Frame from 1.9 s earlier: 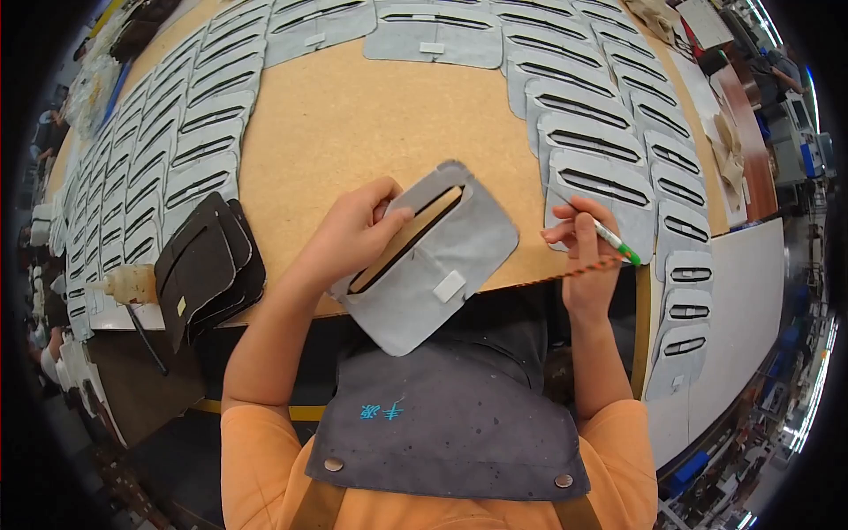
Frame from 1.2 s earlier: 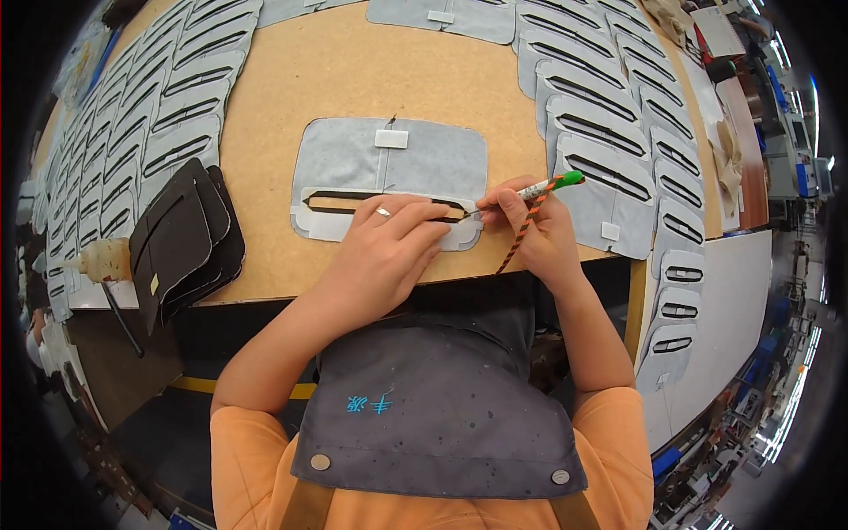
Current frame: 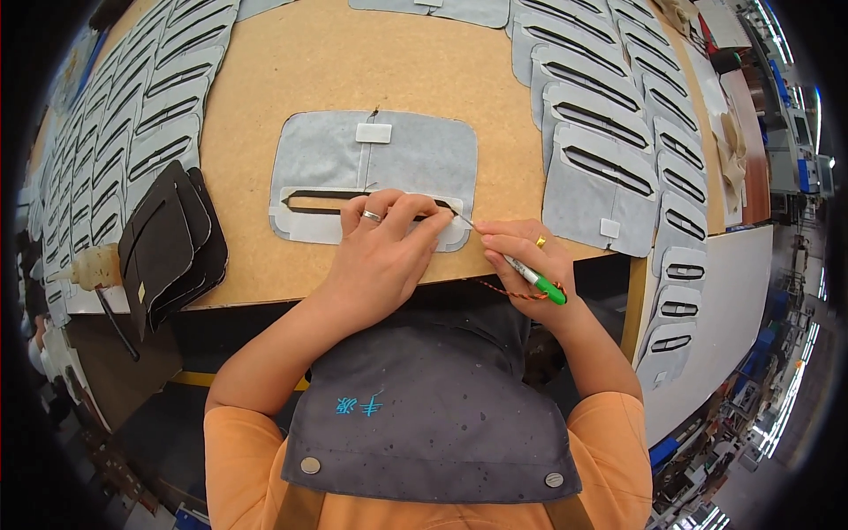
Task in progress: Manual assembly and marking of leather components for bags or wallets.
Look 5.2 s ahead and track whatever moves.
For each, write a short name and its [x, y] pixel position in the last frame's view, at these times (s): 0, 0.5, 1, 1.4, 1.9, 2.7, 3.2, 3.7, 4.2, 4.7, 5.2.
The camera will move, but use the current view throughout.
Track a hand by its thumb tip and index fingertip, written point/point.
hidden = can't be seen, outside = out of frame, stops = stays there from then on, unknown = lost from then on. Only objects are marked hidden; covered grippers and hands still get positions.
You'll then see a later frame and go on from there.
awl with green and white handle and braided cord: [523, 270] [531, 261] [508, 272] [540, 229] [536, 235] [480, 293] [533, 166] [545, 164] [546, 160] [512, 241] [523, 197]
slotted black leather panel with grey backing: [374, 176] [374, 178] [374, 178] [374, 179] [372, 179] [398, 209] [385, 177] [396, 176] [392, 170] [360, 188] [363, 196]
left hand: [423, 245]/[442, 219] [419, 250]/[443, 223] [426, 252]/[447, 221] [422, 253]/[445, 221] [416, 247]/[443, 193] [359, 270]/[380, 218] [282, 153]/[286, 134] [295, 154]/[292, 129] [292, 150]/[292, 124] [228, 206]/[234, 190] [415, 262]/[431, 245]
right hand: [486, 253]/[487, 240] [486, 253]/[488, 238] [476, 248]/[474, 239] [501, 215]/[494, 205] [500, 216]/[500, 207] [461, 285]/[466, 268] [495, 131]/[485, 147] [506, 131]/[497, 144] [510, 127]/[496, 138] [486, 226]/[463, 210] [478, 206]/[474, 216]

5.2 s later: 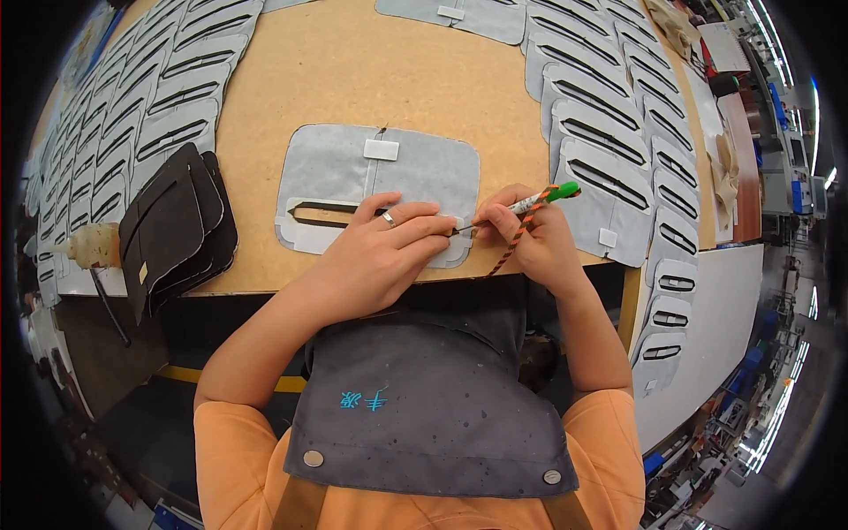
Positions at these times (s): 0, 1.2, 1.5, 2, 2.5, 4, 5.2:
awl with green and white handle and braided cord: [530, 203] [540, 289] [477, 281] [562, 226] [540, 200] [568, 221] [487, 132]
slotted black leather panel with grey backing: [378, 193] [377, 193] [382, 194] [397, 233] [393, 204] [157, 230] [157, 230]
slotted black leather panel with grey backing: [450, 11] [450, 11] [450, 11] [450, 11] [450, 11] [458, 1] [372, 221]
slotted black leather panel with grey backing: outside outside outside outside outside outside [419, 94]
left hand: [424, 260]/[440, 244] [421, 264]/[437, 249] [424, 268]/[438, 242] [292, 199]/[293, 193] [297, 155]/[304, 158] [428, 36]/[431, 29] [338, 257]/[370, 242]
right hand: [488, 209]/[482, 219] [503, 267]/[507, 247] [455, 284]/[457, 256] [524, 193]/[521, 196] [507, 167]/[499, 179] [550, 193]/[550, 166] [484, 127]/[478, 107]

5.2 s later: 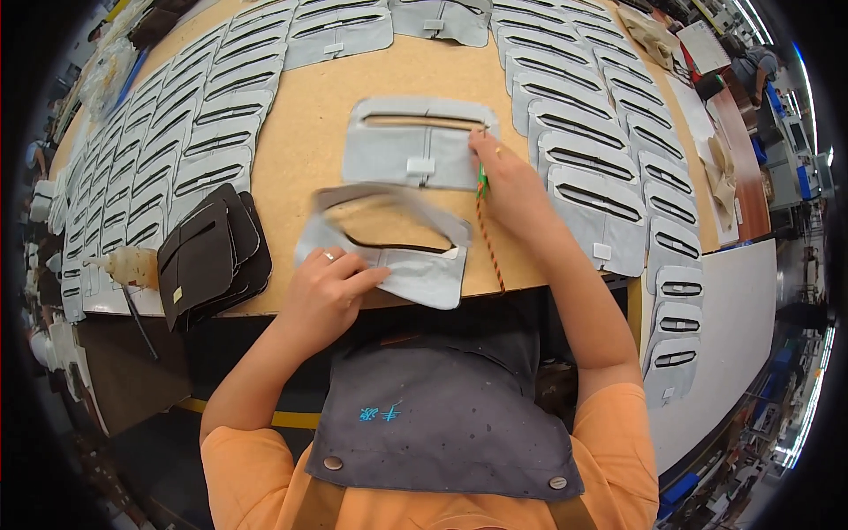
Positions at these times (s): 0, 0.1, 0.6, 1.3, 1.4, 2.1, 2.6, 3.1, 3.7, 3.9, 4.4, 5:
awl with green and white handle and braided cord: [482, 170] [489, 146] [513, 204] [519, 260] [516, 292] [521, 272] [501, 276] [525, 222] [553, 224] [508, 260] [530, 262] [536, 224]
slotted black leather panel with grey backing: [384, 249] [372, 259] [378, 254] [381, 252] [383, 251] [384, 254] [383, 254] [383, 255] [384, 256] [383, 256] [387, 258] [381, 223]
slotted black leather panel with grey backing: [421, 142] [432, 113] [428, 120] stops
left hand: [358, 285]/[385, 270] [358, 299]/[378, 282] [432, 267]/[445, 244] [433, 268]/[446, 249] [433, 267]/[445, 250] [428, 268]/[441, 251] [429, 266]/[448, 241] [427, 271]/[447, 241] [424, 262]/[437, 230] [428, 264]/[440, 242] [396, 229]/[397, 196] [376, 292]/[369, 310]
right hand: [479, 165]/[472, 148] [489, 148]/[482, 125] [480, 210]/[470, 216] [479, 261]/[478, 254] [486, 280]/[481, 271] [487, 264]/[487, 253] [466, 262]/[471, 252] [488, 224]/[484, 225] [518, 212]/[505, 210] [487, 239]/[483, 227] [513, 253]/[504, 226] [503, 224]/[491, 221]

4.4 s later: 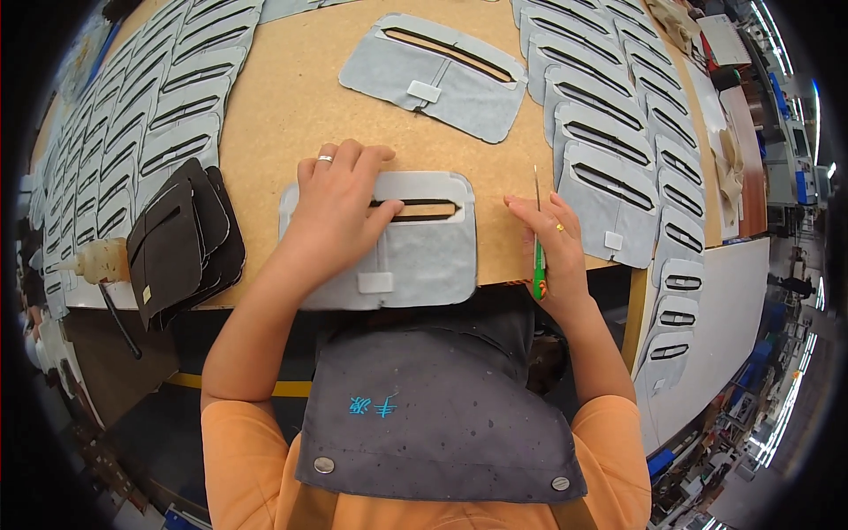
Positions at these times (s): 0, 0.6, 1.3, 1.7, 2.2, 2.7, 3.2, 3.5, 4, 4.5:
awl with green and white handle and braided cord: [539, 249] [553, 211] [514, 220] [512, 225] [539, 203] [535, 207] [524, 282] [534, 294] [536, 287] [514, 292]
slotted black leather panel with grey backing: [379, 241] [373, 199] [372, 198] [374, 200] [385, 203] stops
left hand: [389, 205]/[391, 167] [367, 281]/[359, 299] [307, 264]/[303, 227] [307, 259]/[291, 211] [337, 249]/[330, 214] [428, 263]/[445, 249] [421, 271]/[449, 255] [426, 264]/[446, 251] [430, 274]/[451, 256] [429, 273]/[454, 245]
right hand: [520, 236]/[513, 208] [515, 208]/[501, 202] [476, 218]/[460, 210] [474, 221]/[459, 213] [509, 193]/[482, 197] [503, 209]/[490, 223] [482, 271]/[486, 266] [490, 289]/[492, 277] [497, 273]/[499, 263] [481, 271]/[482, 263]

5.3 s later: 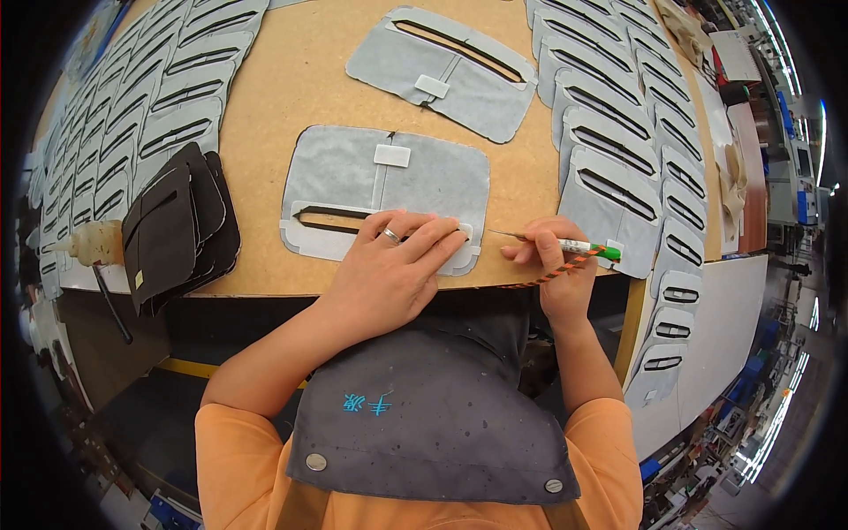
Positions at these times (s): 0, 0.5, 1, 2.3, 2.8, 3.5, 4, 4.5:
awl with green and white handle and braided cord: [574, 246] [490, 283] [507, 278] [539, 197] [535, 170] [531, 145] stops
slotted black leather panel with grey backing: [386, 199] [386, 196] [385, 195] [389, 197] [395, 160] [390, 144] [389, 148] [377, 137]
left hand: [429, 271]/[457, 235] [426, 263]/[448, 232] [430, 263]/[448, 240] [275, 175]/[278, 150] [283, 126]/[279, 99] [282, 118]/[273, 91] [289, 116]/[279, 92] [264, 110]/[257, 77]
right hand: [535, 235]/[524, 236] [469, 274]/[469, 261] [479, 271]/[485, 257] [501, 175]/[495, 177] [509, 144]/[510, 135] [506, 129]/[501, 118] [494, 132]/[496, 124] [492, 120]/[493, 109]

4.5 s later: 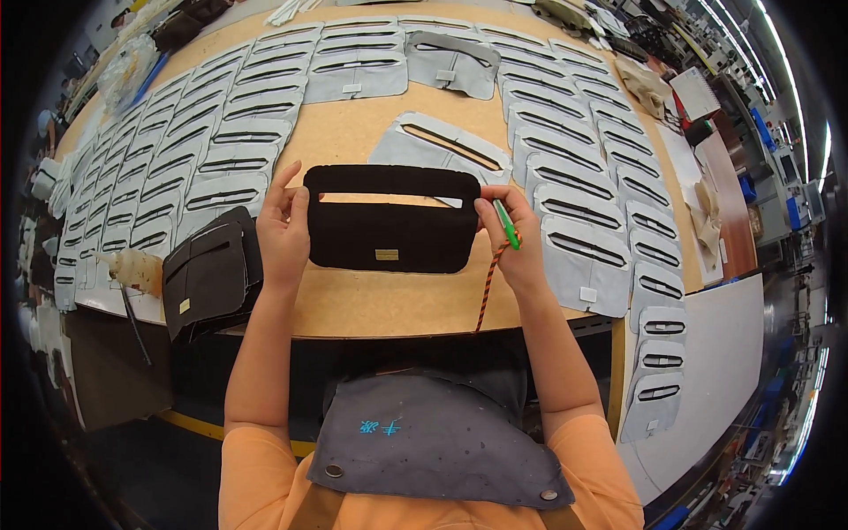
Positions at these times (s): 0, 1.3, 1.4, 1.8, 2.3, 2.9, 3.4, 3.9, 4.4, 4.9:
awl with green and white handle and braided cord: [504, 217] [489, 343] [493, 339] [550, 280] [492, 318] [542, 282] [506, 252] [533, 269] [502, 276] [544, 279]
slotted black leather panel with grey backing: [391, 219] [390, 286] [390, 286] [392, 285] [392, 281] [409, 304] [398, 262] [185, 279] [203, 276] [203, 276]
left hand: [304, 191]/[298, 163] [447, 337]/[457, 306] [448, 337]/[457, 307] [447, 334]/[455, 303] [442, 332]/[451, 286] [316, 281]/[317, 263] [310, 240]/[310, 221] [106, 273]/[102, 255] [369, 289]/[366, 262] [421, 287]/[412, 286]
right hand: [476, 202]/[476, 194] [469, 319]/[469, 309] [470, 317]/[472, 307] [505, 281]/[498, 278] [482, 310]/[475, 288] [504, 259]/[508, 259] [481, 228]/[478, 232] [508, 236]/[489, 233] [468, 267]/[455, 272] [516, 260]/[505, 279]

